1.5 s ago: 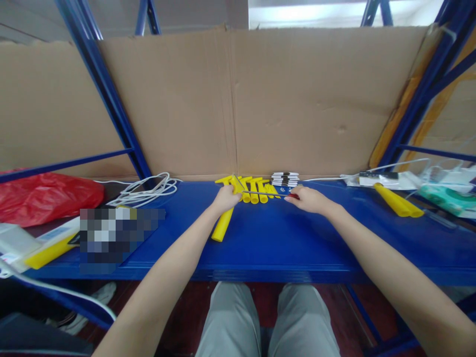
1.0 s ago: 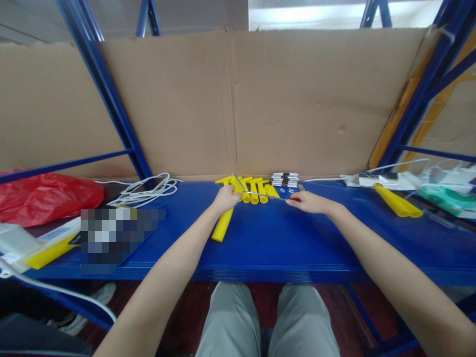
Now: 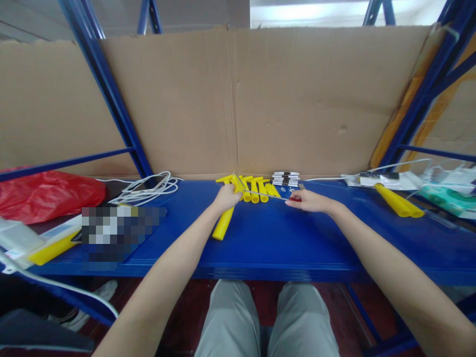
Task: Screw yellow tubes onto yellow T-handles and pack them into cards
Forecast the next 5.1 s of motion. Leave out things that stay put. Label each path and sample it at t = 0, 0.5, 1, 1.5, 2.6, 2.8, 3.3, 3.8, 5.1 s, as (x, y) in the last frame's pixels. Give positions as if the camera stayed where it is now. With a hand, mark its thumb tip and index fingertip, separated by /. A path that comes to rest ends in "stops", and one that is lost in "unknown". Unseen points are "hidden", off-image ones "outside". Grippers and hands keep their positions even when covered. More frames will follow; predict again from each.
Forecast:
right hand: (285, 203)/(292, 206) (289, 204)/(294, 200) (292, 207)/(295, 204) (289, 208)/(288, 206) (252, 191)/(252, 192) (255, 191)/(253, 194) (256, 193)/(256, 194) (298, 188)/(297, 190) (297, 191)/(285, 192)

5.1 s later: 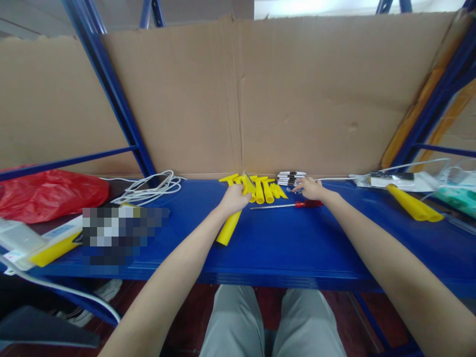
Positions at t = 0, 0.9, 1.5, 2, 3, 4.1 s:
yellow T-shaped scraper with tube handle: (235, 211) (247, 203) (283, 200) (257, 193) (231, 203) (229, 196)
left hand: (249, 194)/(247, 199) (262, 185)/(260, 189) (291, 185)/(292, 185) (270, 176)/(271, 177) (250, 195)/(254, 185) (245, 186)/(242, 188)
right hand: (303, 191)/(291, 192) (308, 185)/(295, 185) (295, 184)/(289, 180) (306, 194)/(299, 199) unknown

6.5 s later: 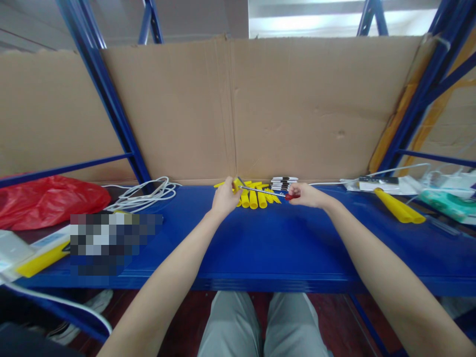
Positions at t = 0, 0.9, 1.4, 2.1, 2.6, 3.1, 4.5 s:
right hand: (290, 203)/(291, 196) (286, 200)/(287, 201) (288, 194)/(284, 193) (283, 199)/(284, 199) (280, 198)/(284, 199) (278, 197)/(284, 204) (275, 206)/(283, 204)

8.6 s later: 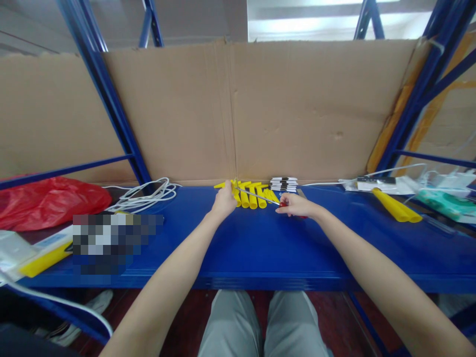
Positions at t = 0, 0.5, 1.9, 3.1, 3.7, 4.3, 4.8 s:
yellow T-shaped scraper with tube handle: (224, 206) (224, 207) (238, 210) (230, 204) (229, 204) (234, 200) (275, 203)
red-handled screwdriver: (274, 202) (275, 205) (275, 214) stops
left hand: (234, 198)/(234, 189) (234, 197)/(235, 188) (254, 203)/(262, 192) (243, 195)/(248, 186) (242, 193)/(247, 185) (247, 191)/(249, 183) (280, 191)/(284, 186)
right hand: (276, 211)/(281, 205) (280, 213)/(283, 208) (263, 197)/(264, 201) (271, 188)/(275, 190) (297, 197)/(297, 200) (298, 194)/(297, 197) (302, 188)/(299, 190)

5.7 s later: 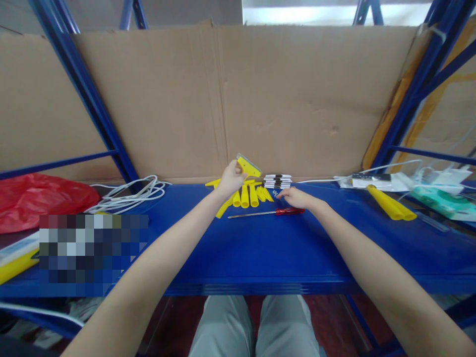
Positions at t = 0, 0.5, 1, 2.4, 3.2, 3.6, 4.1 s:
yellow T-shaped scraper with tube handle: (235, 188) (232, 203) (232, 206) stops
thin metal blade: (250, 162) (268, 195) (265, 197) (297, 191) stops
left hand: (246, 175)/(247, 165) (249, 202)/(261, 198) stops
right hand: (286, 197)/(275, 200) (279, 197)/(272, 200) (265, 200)/(266, 202) (298, 191)/(297, 195) (297, 191)/(297, 197) (295, 191)/(297, 197) (293, 194)/(300, 193)

